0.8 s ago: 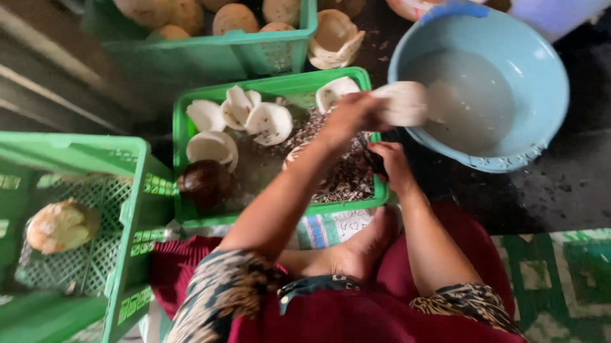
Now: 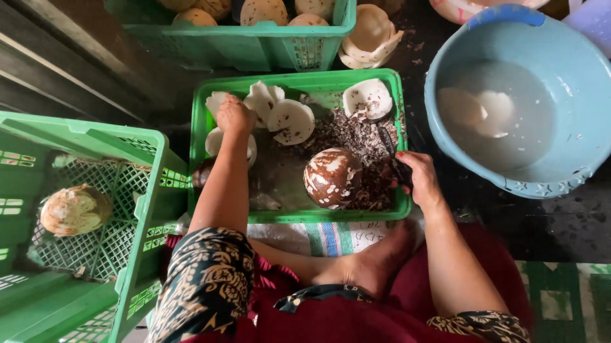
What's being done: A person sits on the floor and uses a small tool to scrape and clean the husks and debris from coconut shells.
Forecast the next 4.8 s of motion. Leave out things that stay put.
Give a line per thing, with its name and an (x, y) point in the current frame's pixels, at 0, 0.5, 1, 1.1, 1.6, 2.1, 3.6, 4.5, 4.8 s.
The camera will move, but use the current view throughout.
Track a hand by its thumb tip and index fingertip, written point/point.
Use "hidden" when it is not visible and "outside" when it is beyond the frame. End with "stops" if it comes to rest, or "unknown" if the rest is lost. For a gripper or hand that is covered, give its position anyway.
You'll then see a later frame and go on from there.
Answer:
white coconut flesh piece: (262, 101) (276, 100) (418, 86) (447, 92) (475, 116) stops
white coconut flesh half: (291, 122) (291, 122) (291, 122) (291, 122) (298, 126) (301, 124) (532, 96) (527, 87) (524, 78)
left hand: (230, 90)/(233, 102) (252, 98)/(253, 98) (404, 99)/(391, 87) (439, 102)/(428, 93) (277, 112)/(271, 106) (279, 119)/(274, 125) (297, 100)/(289, 92) (291, 126)/(288, 112) (302, 124)/(302, 106)
right hand: (401, 150)/(401, 161) (399, 150)/(398, 157) (397, 147)/(395, 154) (394, 148)/(393, 152) (395, 148)/(395, 158) (402, 150)/(401, 157) (402, 148)/(400, 152) (511, 78)/(530, 60) (495, 105)/(497, 95)

